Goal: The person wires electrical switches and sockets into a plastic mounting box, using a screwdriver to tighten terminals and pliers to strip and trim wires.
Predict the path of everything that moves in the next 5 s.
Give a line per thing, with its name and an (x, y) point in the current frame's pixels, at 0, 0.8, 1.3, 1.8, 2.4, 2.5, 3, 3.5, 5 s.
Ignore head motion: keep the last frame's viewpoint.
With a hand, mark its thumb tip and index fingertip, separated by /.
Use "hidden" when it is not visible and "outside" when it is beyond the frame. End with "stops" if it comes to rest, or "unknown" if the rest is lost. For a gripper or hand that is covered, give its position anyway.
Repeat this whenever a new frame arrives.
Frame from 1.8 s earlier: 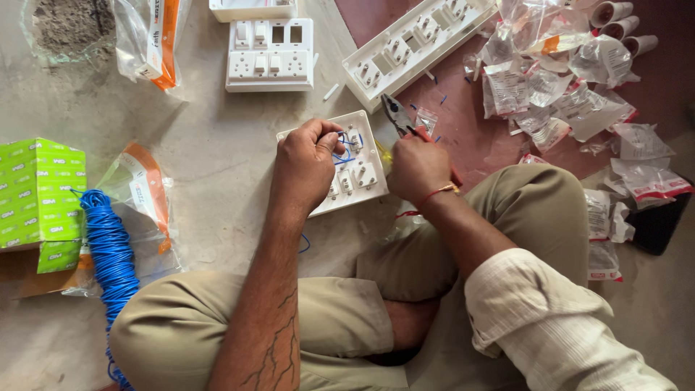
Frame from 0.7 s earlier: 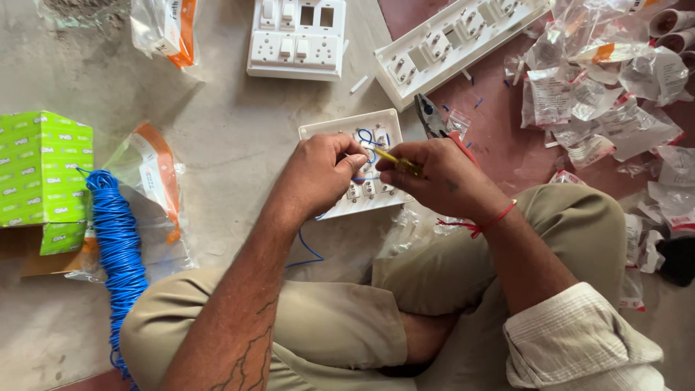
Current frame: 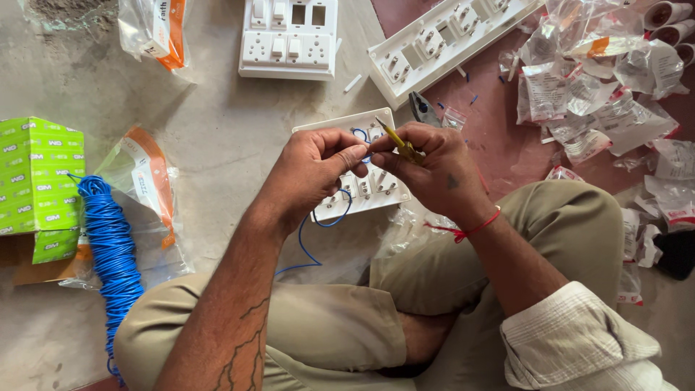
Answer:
yellow screwdriver: (399, 141) (403, 140) (403, 133) (408, 124) (427, 142) (406, 160) (403, 154) (422, 127) (426, 144)
length of blue wire: (365, 159) (362, 158) (362, 156) (363, 154) (362, 148) (364, 146) (363, 143) (367, 145) (362, 147)
left hand: (363, 150)/(371, 154) (360, 158)/(366, 156) (362, 160)/(367, 154) (362, 162)/(364, 156) (356, 151)/(366, 133) (360, 150)/(366, 134) (360, 146)/(365, 133) (372, 150)/(373, 140) (362, 151)/(364, 142)
right hand: (374, 159)/(376, 151) (377, 161)/(372, 153) (377, 158)/(371, 150) (384, 155)/(380, 151) (403, 148)/(399, 130) (395, 150)/(387, 135) (374, 148)/(379, 145) (390, 144)/(392, 153) (393, 148)/(391, 135)

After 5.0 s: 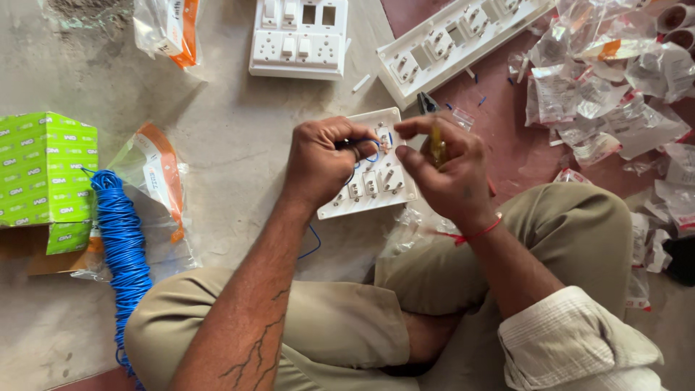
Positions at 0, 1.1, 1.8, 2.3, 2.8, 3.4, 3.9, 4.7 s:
yellow screwdriver: (438, 142) (402, 171) (399, 167) (435, 134) (405, 165) (409, 160) (428, 125) (398, 142)
length of blue wire: (372, 144) (373, 147) (376, 144) (375, 145) (375, 146) (372, 144) (375, 142) (346, 145)
left hand: (373, 148)/(375, 139) (372, 149)/(374, 140) (376, 145)/(380, 137) (376, 146)/(380, 138) (379, 146)/(382, 138) (376, 141)/(377, 135) (374, 146)/(377, 137) (340, 162)/(347, 152)
right hand: (404, 145)/(402, 132) (385, 153)/(389, 146) (383, 150)/(391, 140) (397, 147)/(401, 137) (393, 148)/(399, 143) (391, 152)/(394, 129) (398, 139)/(396, 146) (385, 151)/(405, 147)

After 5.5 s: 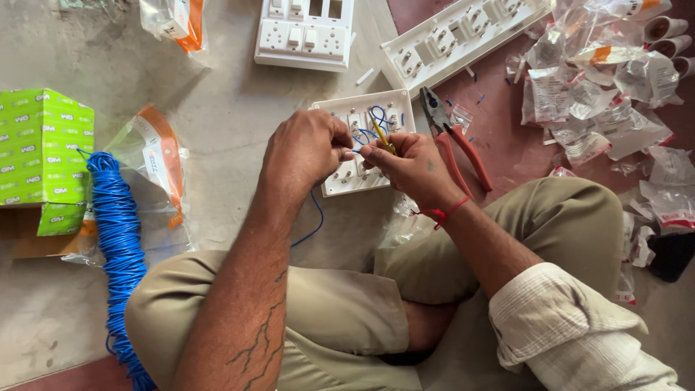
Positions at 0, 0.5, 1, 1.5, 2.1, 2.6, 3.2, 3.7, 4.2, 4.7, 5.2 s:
yellow screwdriver: (383, 139) (373, 155) (409, 161) (392, 166) (358, 168) (370, 162) (384, 156) (370, 164) (368, 163) (375, 157) (377, 160)
square white switch box: (365, 142) (365, 142) (349, 148) (335, 150) (337, 156) (330, 157) (337, 155) (349, 151) stops
length of blue wire: (354, 150) (363, 136) (367, 135) (371, 131) (368, 132) (365, 133) (370, 134) stops
left hand: (353, 156)/(351, 144) (355, 165)/(353, 157) (344, 158)/(346, 150) (345, 157)/(353, 153) (349, 153)/(351, 146) (344, 151)/(346, 142) (350, 156)/(350, 146) (351, 161)/(350, 151) (352, 167)/(353, 158) (353, 165)/(352, 154) (355, 158)/(352, 150)
right hand: (366, 147)/(366, 155) (368, 165)/(376, 171) (401, 167)/(404, 148) (384, 178)/(388, 157) (366, 156)/(355, 157) (360, 174)/(380, 164) (373, 173)/(380, 165) (372, 173)/(372, 166) (377, 173)/(375, 165) (379, 174)/(372, 162) (373, 173)/(381, 162)

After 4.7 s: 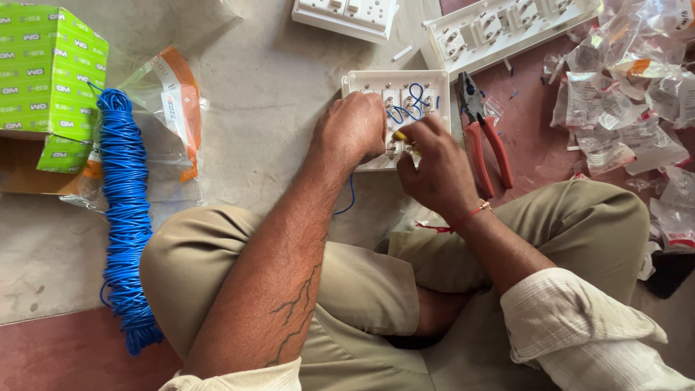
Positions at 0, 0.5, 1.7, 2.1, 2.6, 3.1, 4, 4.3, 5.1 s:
yellow screwdriver: (401, 136) (402, 140) (408, 133) (410, 136) (397, 144) (403, 143) (420, 151) (419, 146) (407, 146)
left hand: (373, 142)/(373, 131) (376, 136)/(374, 127) (381, 142)/(369, 128) (383, 144)/(380, 139) (384, 143)/(387, 139) (385, 138)/(375, 124) (377, 131)/(378, 119) (377, 132)/(377, 119) (392, 134)/(378, 117)
right hand: (403, 154)/(397, 140) (396, 152)/(405, 143) (409, 152)/(403, 141) (411, 155)/(405, 142) (396, 152)/(403, 147) (399, 152)/(404, 147) (413, 160)/(416, 143) (412, 158)/(416, 141) (399, 143)/(417, 131)

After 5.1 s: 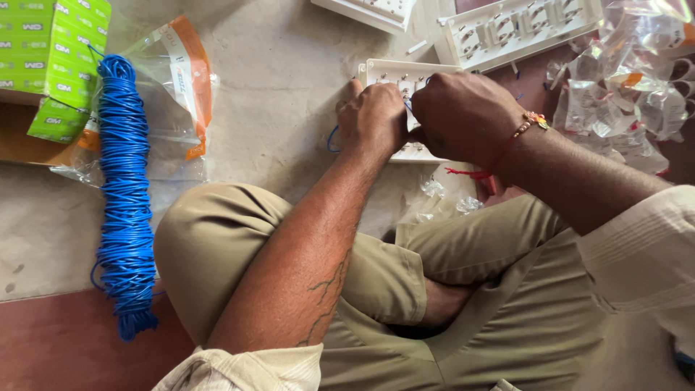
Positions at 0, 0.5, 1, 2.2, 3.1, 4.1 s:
length of blue wire: (408, 104) (409, 105) (411, 103) (392, 136) stops
left hand: (405, 128)/(393, 111) (395, 120)/(394, 107) (393, 121)/(394, 115) (370, 100)/(368, 98) stops
right hand: (418, 135)/(437, 125) (428, 146)/(427, 123) (422, 126)/(421, 126) (428, 135)/(444, 130) (439, 144)/(445, 138) (427, 128)/(449, 127)

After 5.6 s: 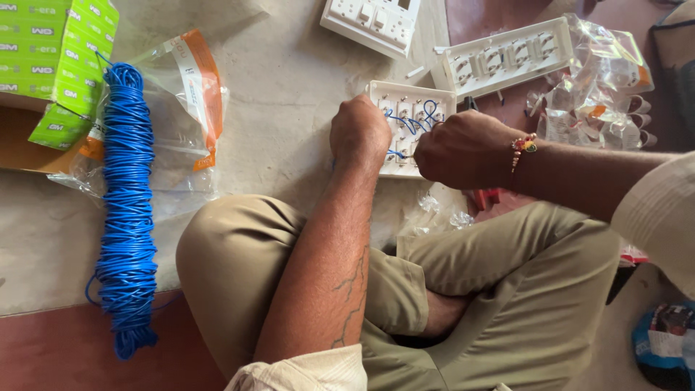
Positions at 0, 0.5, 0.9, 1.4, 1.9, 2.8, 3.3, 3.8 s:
yellow screwdriver: hidden hidden (445, 145) (450, 163) (454, 180) stops
square white switch box: (409, 130) (408, 130) (403, 127) (426, 121) stops
length of blue wire: (395, 154) (395, 154) (395, 154) (387, 149) (412, 141) (420, 142) (440, 148) (442, 135)
left hand: (369, 114)/(368, 116) (370, 123)/(368, 120) (360, 109)/(361, 112) (391, 166)/(370, 165) (405, 143)/(394, 144) (367, 120)/(355, 110) (429, 140)/(424, 134) (462, 163)/(446, 163)
right hand: (432, 162)/(441, 157) (420, 150)/(434, 149) (432, 160)/(448, 160) (453, 152)/(457, 153) (437, 141)/(432, 152) (427, 144)/(421, 138) (445, 153)/(441, 144) (452, 141)/(442, 133)

